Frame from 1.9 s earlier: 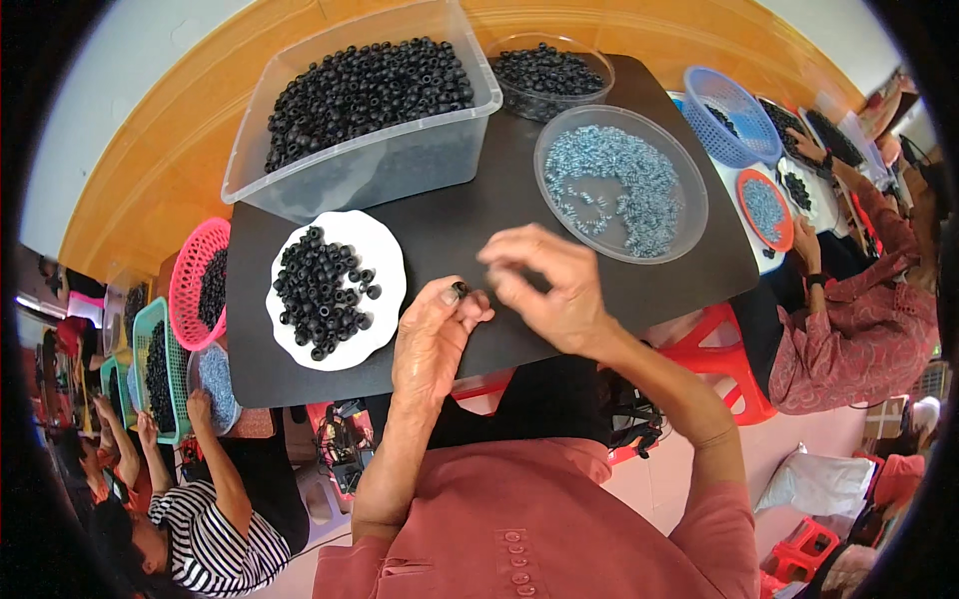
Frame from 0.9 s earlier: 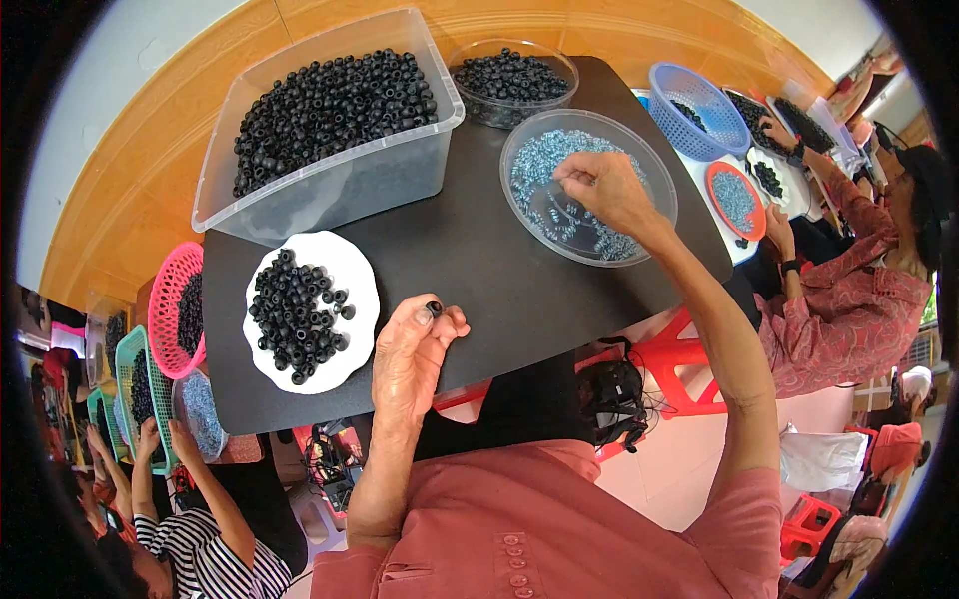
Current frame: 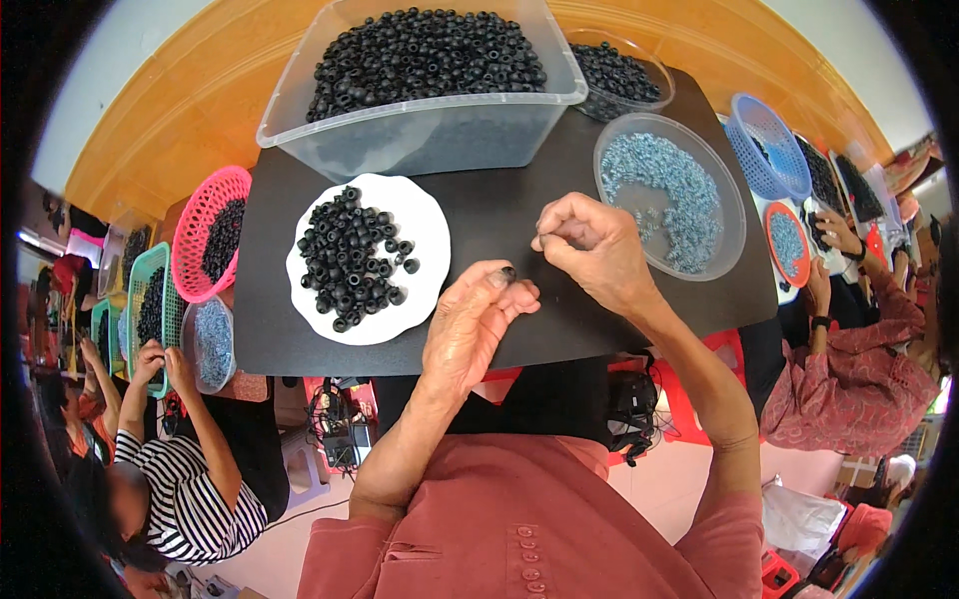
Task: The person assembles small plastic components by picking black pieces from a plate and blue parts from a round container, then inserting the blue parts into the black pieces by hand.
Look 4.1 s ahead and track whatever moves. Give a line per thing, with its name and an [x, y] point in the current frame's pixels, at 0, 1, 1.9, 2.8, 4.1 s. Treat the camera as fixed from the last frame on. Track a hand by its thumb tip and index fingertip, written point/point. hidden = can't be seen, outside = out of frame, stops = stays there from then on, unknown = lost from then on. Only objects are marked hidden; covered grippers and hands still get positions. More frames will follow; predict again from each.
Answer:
black plastic bead-shaped housing: [508, 274] [530, 323] [425, 390] [555, 294] [558, 281]
small blue plastic insert: [538, 228] [459, 206] hidden hidden [566, 276]
left hand: [494, 278]/[515, 272] [519, 324]/[536, 320] [410, 395]/[424, 381] [542, 297]/[560, 288] [542, 280]/[563, 276]
right hand: [548, 244]/[548, 236] [462, 207]/[461, 194] [383, 379]/[369, 370] [656, 181]/[646, 175] [581, 275]/[568, 269]

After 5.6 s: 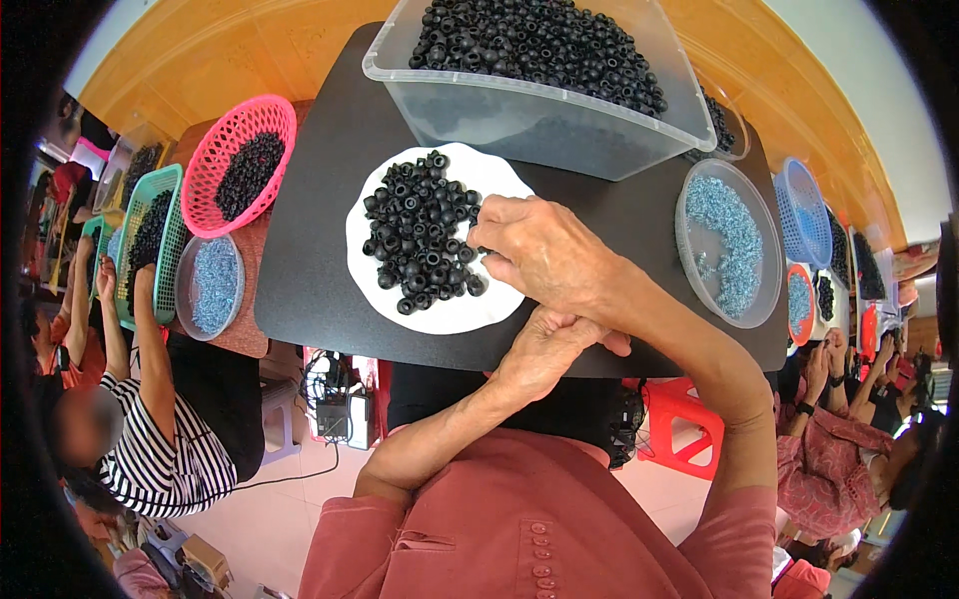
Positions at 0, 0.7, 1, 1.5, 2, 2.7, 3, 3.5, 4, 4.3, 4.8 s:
black plastic bead-shaped housing: hidden hidden hidden [596, 298] [595, 295] [597, 298] [598, 299] [606, 308] [615, 333] [614, 334] [611, 324]
left hand: [602, 319]/[625, 322] [600, 305]/[614, 306] [598, 312]/[615, 318] [578, 294]/[599, 293] [582, 293]/[602, 294] [585, 295]/[602, 295] [587, 296]/[604, 296] [592, 303]/[607, 302] [609, 329]/[612, 333] [609, 330]/[610, 333] [602, 319]/[606, 324]
right hand: [498, 261]/[487, 245] [485, 250]/[489, 248] [514, 231]/[509, 225] [617, 300]/[607, 287] [614, 293]/[611, 283] [616, 302]/[610, 289] [616, 306]/[611, 293] [621, 323]/[617, 305] [618, 353]/[611, 329] [614, 350]/[619, 327] [615, 339]/[609, 318]

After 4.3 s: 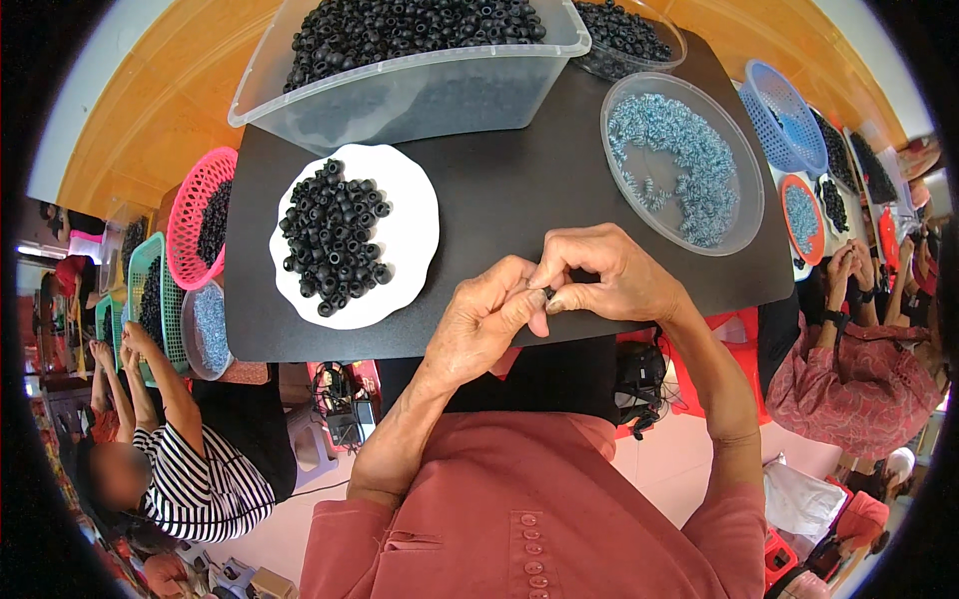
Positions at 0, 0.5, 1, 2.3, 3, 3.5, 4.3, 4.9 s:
black plastic bead-shaped housing: [547, 294] [540, 283] [535, 286] outside hidden hidden hidden hidden
black plastic bead-shaped housing: hidden hidden hidden hidden hidden [391, 198] [399, 207] [504, 247]
left hand: [540, 290]/[547, 292] [527, 280]/[540, 284] [523, 279]/[542, 293] [506, 252]/[541, 272] [526, 269]/[555, 280] [537, 273]/[563, 282] [513, 268]/[541, 265] [480, 246]/[502, 230]
right hand: [549, 311]/[549, 284] [547, 299]/[533, 277] [538, 296]/[541, 280] outside [404, 169]/[387, 162] [401, 206]/[383, 194] [421, 212]/[409, 198] [512, 263]/[507, 243]

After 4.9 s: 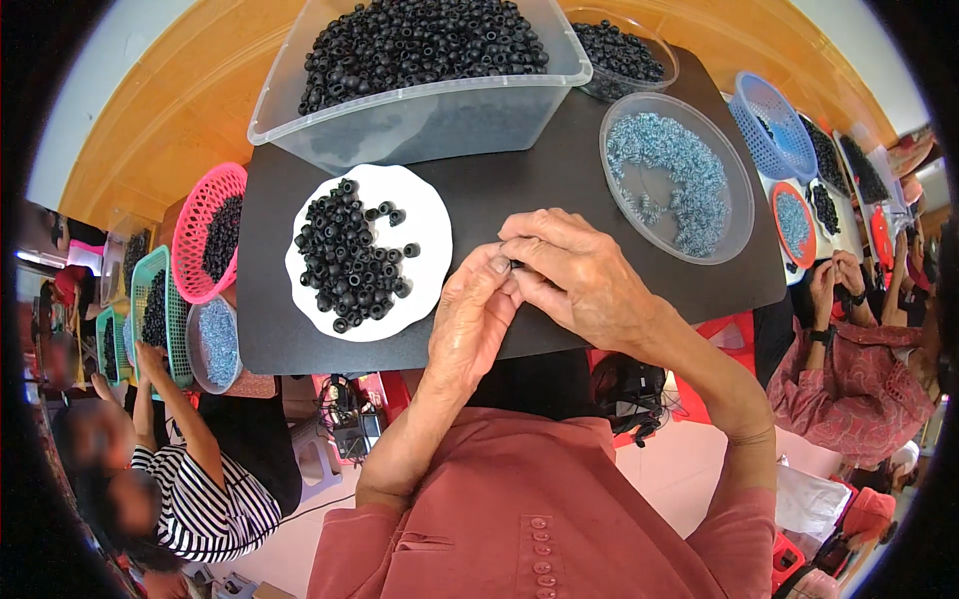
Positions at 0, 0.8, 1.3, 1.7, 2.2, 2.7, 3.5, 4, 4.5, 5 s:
black plastic bead-shaped housing: [514, 264] [525, 273] [530, 272] [532, 275] [533, 277] [524, 283] [529, 282] stops
left hand: [491, 262]/[510, 247] [499, 264]/[532, 263] [509, 270]/[539, 264] [513, 269]/[540, 270] [512, 271]/[540, 270] [507, 282]/[532, 277] [515, 282]/[537, 277] stops
right hand: [522, 278]/[517, 259] [535, 282]/[528, 259] [540, 286]/[531, 259] [540, 287]/[537, 260] [538, 289]/[535, 263] [637, 187]/[627, 168] [666, 169]/[658, 160] [666, 162]/[660, 154] [666, 157]/[670, 160] [640, 171]/[639, 162]

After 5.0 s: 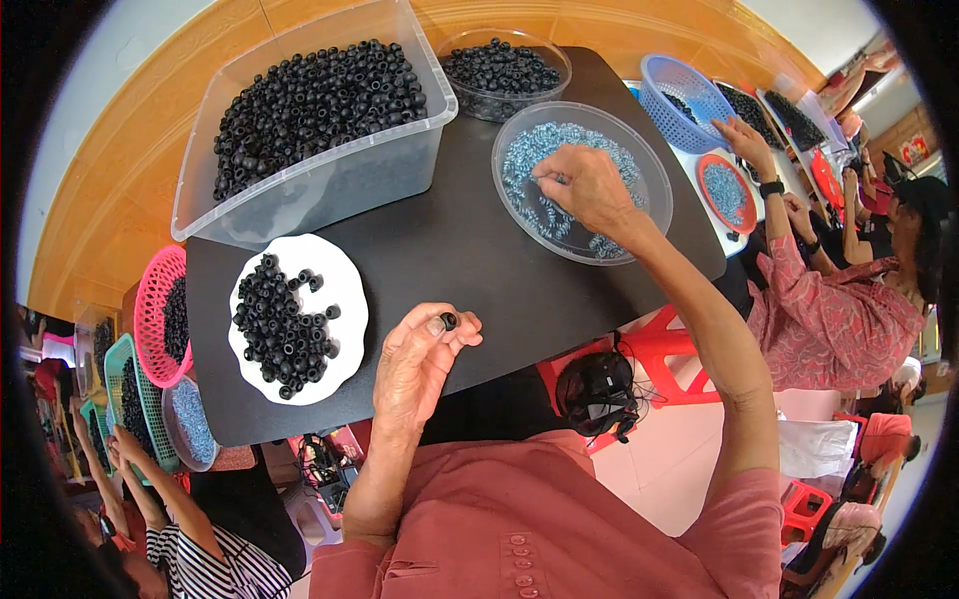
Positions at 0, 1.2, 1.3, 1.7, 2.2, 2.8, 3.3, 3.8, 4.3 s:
black plastic bead-shaped housing: [448, 320] [449, 311] [450, 310] [447, 312] [448, 346] [464, 348] [467, 349] [471, 348] [445, 348]
small blue plastic insert: [533, 178] [449, 307] [450, 307] [443, 311] [449, 344] hidden hidden hidden hidden
small black plastic cap: hidden hidden hidden hidden hidden hidden [309, 316] [340, 305] [379, 293]
left hand: [435, 324]/[454, 312] [430, 315]/[454, 300] [430, 315]/[455, 300] [431, 316]/[452, 306] [429, 349]/[451, 334] [449, 352]/[469, 339] [452, 354]/[473, 341] [454, 355]/[476, 336] [431, 354]/[450, 336]
right hand: [546, 183]/[544, 175] [473, 306]/[457, 300] [471, 306]/[457, 299] [460, 311]/[449, 304] [341, 277]/[321, 275] [335, 287]/[323, 283] [330, 287]/[320, 282] [335, 315]/[319, 315] [393, 300]/[380, 290]

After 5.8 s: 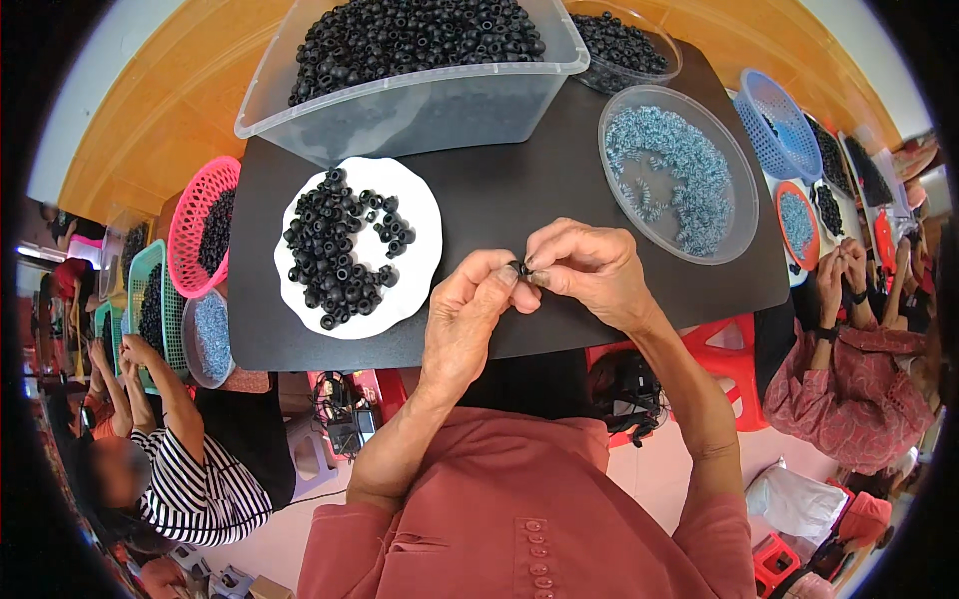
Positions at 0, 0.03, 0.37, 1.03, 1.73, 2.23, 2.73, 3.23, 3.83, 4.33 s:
black plastic bead-shaped housing: [517, 268] [517, 268] [516, 269] [527, 288] [536, 289] [530, 274] hidden hidden hidden hidden
left hand: [503, 270]/[523, 268] [503, 270]/[523, 268] [502, 270]/[523, 269] [507, 284]/[524, 286] [528, 283]/[543, 294] [514, 265]/[540, 288] [512, 281]/[535, 285] stops
right hand: [541, 277]/[534, 266] [542, 278]/[534, 267] [539, 281]/[535, 274] [531, 305]/[514, 272] [531, 297]/[531, 284] [528, 291]/[525, 266] [631, 91]/[646, 95] [650, 131]/[651, 134] [682, 147]/[682, 152] [667, 181]/[666, 179]

